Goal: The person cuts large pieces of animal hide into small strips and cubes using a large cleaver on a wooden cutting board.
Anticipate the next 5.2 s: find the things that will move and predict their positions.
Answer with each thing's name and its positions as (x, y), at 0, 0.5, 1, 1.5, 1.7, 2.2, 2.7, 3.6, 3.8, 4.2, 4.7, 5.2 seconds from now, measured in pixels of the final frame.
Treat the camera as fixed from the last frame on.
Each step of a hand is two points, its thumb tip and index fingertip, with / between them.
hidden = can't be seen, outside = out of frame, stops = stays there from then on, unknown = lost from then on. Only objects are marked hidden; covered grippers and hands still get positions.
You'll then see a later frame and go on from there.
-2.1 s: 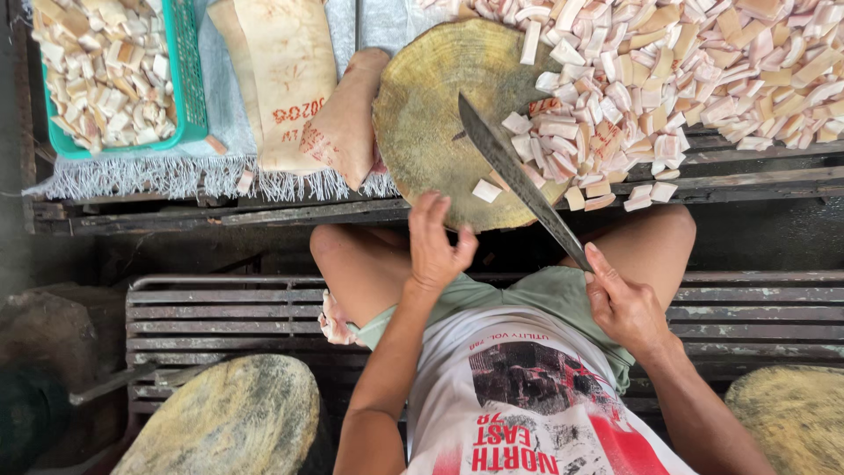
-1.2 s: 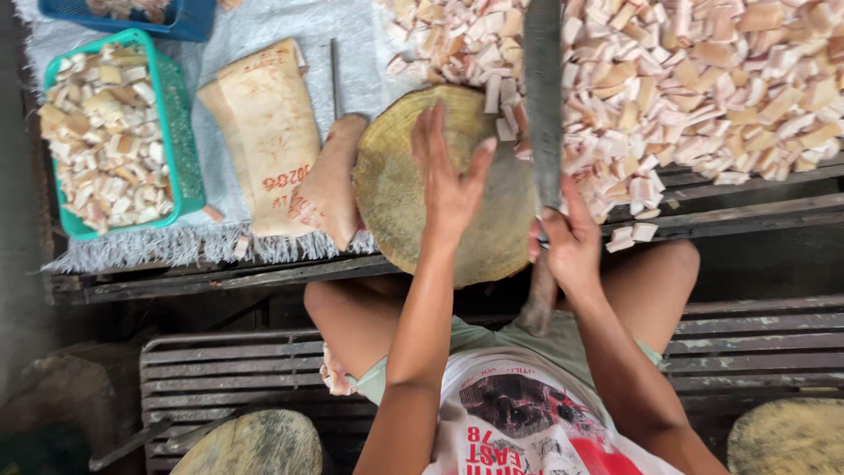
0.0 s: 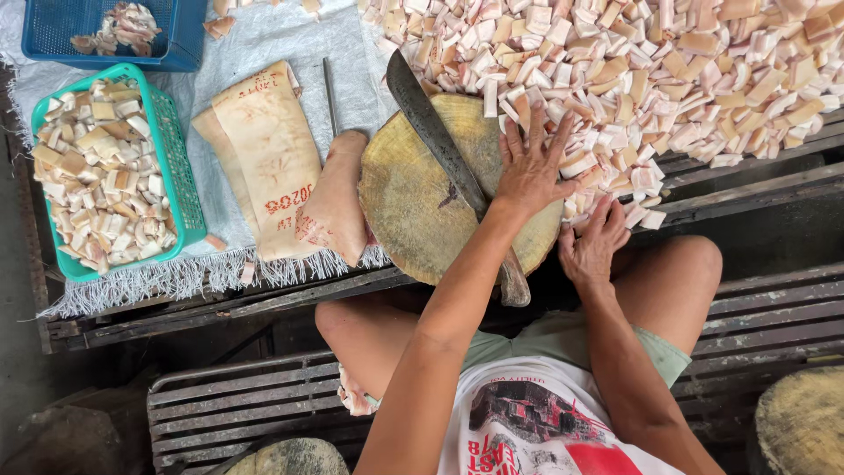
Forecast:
heap of hide cubes: (620, 79) (609, 62) (606, 39) (611, 26) (608, 34) (619, 47) (613, 20) (604, 32) (608, 29) (608, 58) (621, 69) (621, 69)
left hand: (581, 188)/(572, 114) (588, 163)/(569, 88) (592, 127)/(572, 51) (597, 45)/outside (584, 60)/outside (569, 155)/(558, 62) (555, 103)/(560, 29) (552, 36)/(559, 38) (556, 68)/(556, 65) (563, 170)/(587, 119) (577, 137)/(592, 111) (578, 206)/(575, 203)
right hand: (565, 228)/(608, 197) (563, 207)/(604, 176) (551, 150)/(601, 118) (563, 77)/(579, 36) (563, 94)/(584, 55) (625, 164)/(695, 126) (568, 93)/(645, 47) (633, 68)/(643, 34) (659, 56)/(653, 33) (566, 210)/(620, 175) (608, 184)/(639, 166) (606, 200)/(625, 178)

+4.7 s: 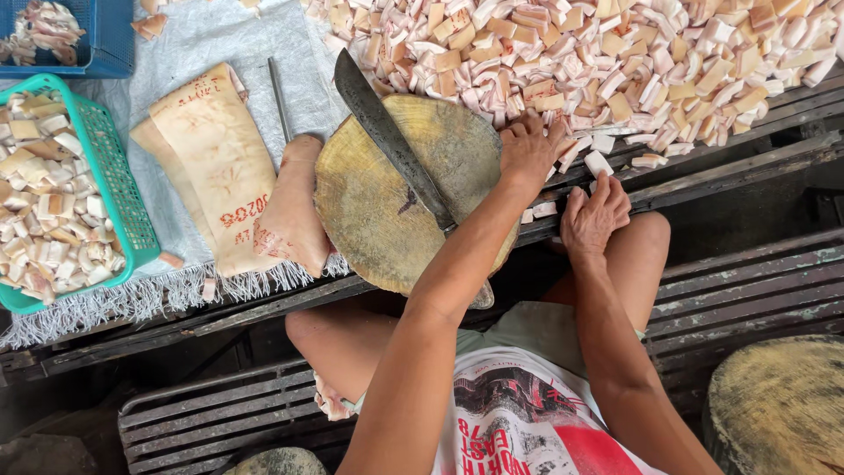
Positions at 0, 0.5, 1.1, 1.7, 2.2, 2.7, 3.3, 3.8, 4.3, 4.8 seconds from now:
heap of hide cubes: (574, 66) (574, 66) (574, 66) (574, 66) (574, 66) (574, 66) (574, 66) (582, 54) (573, 46) (583, 182)
left hand: (540, 146)/(553, 119) (545, 215)/(543, 211) (546, 233)/(543, 227) (544, 230)/(545, 218) (547, 235)/(547, 225) (551, 215)/(548, 207) (549, 205)/(549, 194) (553, 150)/(558, 124) (555, 91)/(576, 50) (306, 232)/(251, 246)
right hand: (574, 191)/(603, 172) (572, 209)/(590, 186) (592, 210)/(608, 194) (585, 208)/(599, 195) (594, 199)/(608, 187) (559, 218)/(563, 212) (538, 220)/(550, 211) (540, 150)/(599, 126) (604, 64)/(613, 45) (435, 268)/(452, 215)

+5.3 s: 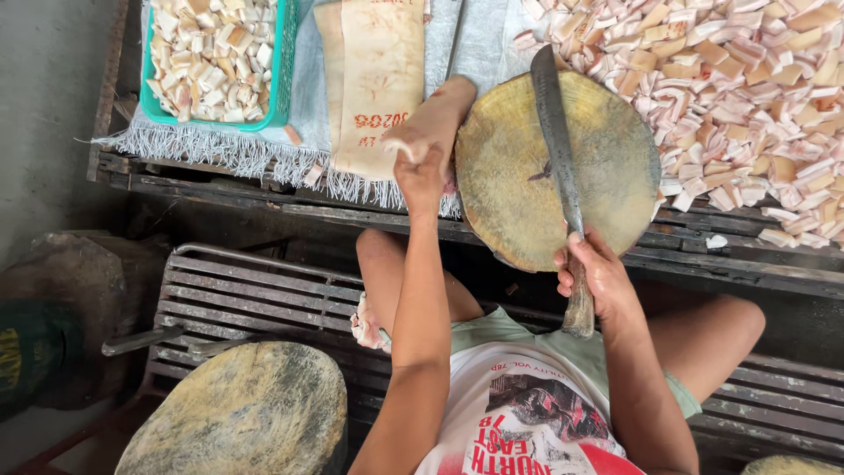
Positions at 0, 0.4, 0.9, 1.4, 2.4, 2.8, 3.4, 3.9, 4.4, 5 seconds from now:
large cleaver: (567, 189) (669, 205) (639, 238) (656, 236) (630, 250) (623, 265) (604, 258) (823, 254) (602, 256) (594, 263)
pink hide slab: (433, 125) (550, 135) (562, 188) (580, 191) (559, 187) (565, 191) (554, 218) (549, 221) (545, 230) (508, 250)
left hand: (439, 142)/(425, 128) (554, 182)/(576, 162) (549, 167)/(529, 121) (603, 164)/(586, 146) (552, 249)/(511, 208) (554, 258)/(519, 218) (531, 289)/(493, 242) (526, 294)/(488, 248) (534, 291)/(513, 262) (503, 289)/(500, 276)
right hand: (574, 237)/(568, 232) (651, 285)/(659, 269) (654, 295)/(651, 293) (667, 289)/(661, 293) (655, 335)/(673, 293) (654, 354)/(660, 312) (630, 329)/(639, 289) (708, 340)/(761, 326) (634, 335)/(644, 295) (633, 353)/(638, 310)

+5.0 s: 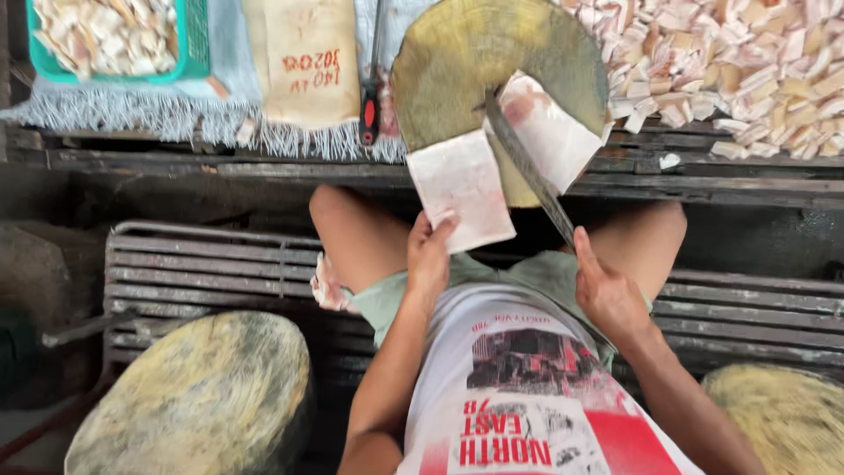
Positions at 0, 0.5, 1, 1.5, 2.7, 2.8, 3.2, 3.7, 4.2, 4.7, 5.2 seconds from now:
large cleaver: (543, 195) (554, 177) (543, 184) (583, 154) (552, 173) (545, 177) (553, 156) (773, 164) (550, 162) (511, 177) (514, 189)
pink hide slab: (462, 191) (449, 198) (417, 215) (507, 153) (486, 169) (474, 181) (500, 154) (502, 157) (487, 166) (488, 161) (493, 174)
hide piece with red patch: (551, 132) (551, 132) (551, 132) (601, 102) (587, 109) stops
left hand: (455, 226)/(451, 214) (432, 213)/(432, 198) (399, 218)/(401, 192) (476, 151)/(457, 133) (454, 180)/(442, 151) (450, 181)/(440, 154) (470, 165)/(456, 140) (461, 166)/(442, 140) (468, 167)/(454, 143) (461, 166)/(442, 143) (470, 164)/(441, 137)
right hand: (582, 276)/(584, 233) (589, 271)/(602, 233) (578, 250)/(574, 211) (602, 225)/(612, 184) (583, 253)/(583, 207) (579, 245)/(580, 201) (575, 238)/(584, 199) (675, 256)/(754, 244) (574, 234)/(580, 192) (550, 250)/(547, 205) (552, 261)/(550, 215)

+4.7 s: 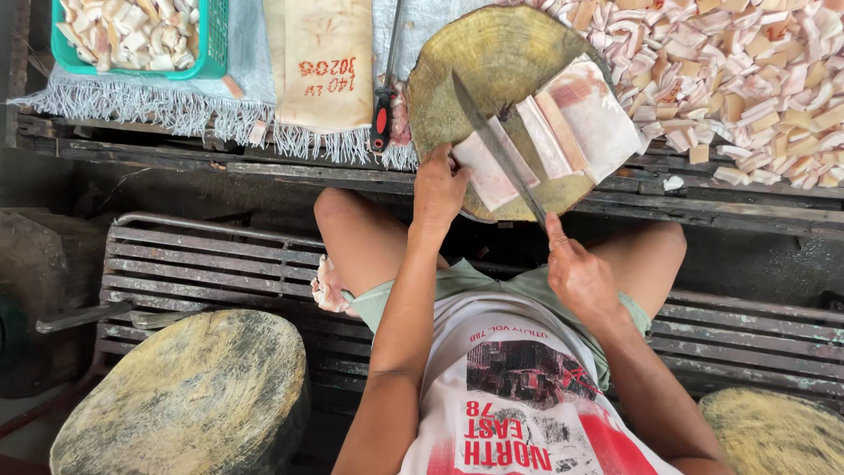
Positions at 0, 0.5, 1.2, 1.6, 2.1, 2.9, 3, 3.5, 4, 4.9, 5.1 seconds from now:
large cleaver: (517, 182) (518, 194) (672, 156) (645, 175) (664, 168) (605, 174) (581, 171) (832, 198) (603, 170) (576, 171) (592, 182)
pink hide slab: (493, 165) (497, 178) (544, 169) (528, 185) (445, 53) (460, 61) stops
hide piece with red patch: (593, 117) (593, 117) (593, 117) (593, 117) (593, 117) (543, 153) (533, 155) (538, 152) (545, 153) (540, 149) (528, 169)
left hand: (466, 170)/(448, 146) (476, 168)/(447, 139) (500, 194)/(583, 129) (496, 188)/(540, 154) (535, 83)/(519, 6) (505, 169)/(496, 149) (503, 168)/(495, 152) (503, 169)/(489, 150) (519, 166)/(511, 142) (504, 170)/(497, 159) (507, 173)/(501, 154)
right hand: (553, 256)/(552, 211) (554, 267)/(554, 221) (649, 230)/(681, 190) (629, 240)/(656, 205) (639, 234)/(675, 199) (610, 244)/(629, 204) (599, 246)/(610, 206) (697, 255)/(770, 253) (616, 250)/(631, 211) (601, 260)/(612, 211) (615, 263)/(627, 224)

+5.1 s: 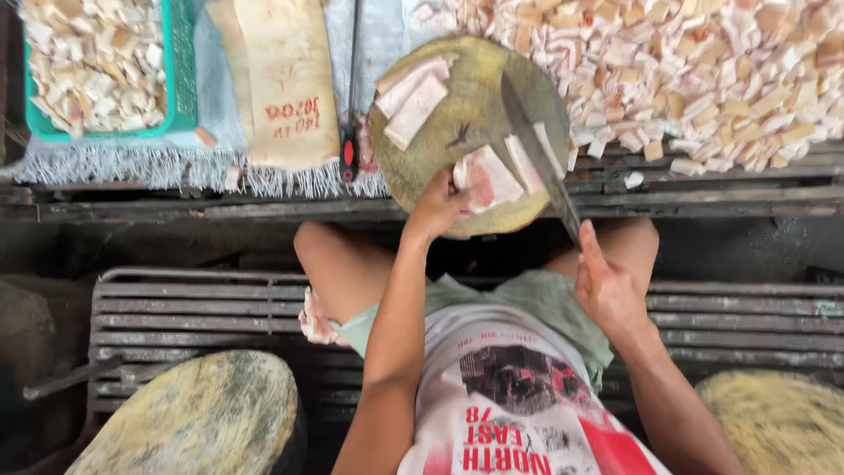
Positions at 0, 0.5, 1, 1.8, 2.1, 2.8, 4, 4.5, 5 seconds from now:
large cleaver: (551, 185) (512, 192) (503, 187) (632, 162) (631, 163) (583, 151) (588, 149) (565, 169) (555, 172)
hide piece with red patch: (489, 178) (481, 166) (485, 165) (529, 157) (530, 161) (428, 60) hidden hidden hidden
narrow hide strip: hidden hidden hidden hidden hidden hidden (490, 54) (525, 169) (517, 173)
left hand: (471, 183)/(465, 165) (458, 183)/(441, 169) (466, 168)/(443, 144) (482, 173)/(561, 134) (502, 160)/(534, 139) (439, 108)/(424, 41) (468, 107)/(495, 69) (484, 196)/(502, 182) (472, 207)/(487, 183)
right hand: (583, 261)/(589, 223) (551, 269)/(548, 224) (547, 267)/(542, 223) (620, 230)/(646, 192) (619, 234)/(646, 196) (577, 216)/(600, 177) (583, 223)/(604, 179) (589, 242)/(596, 204) (588, 259)/(586, 214)

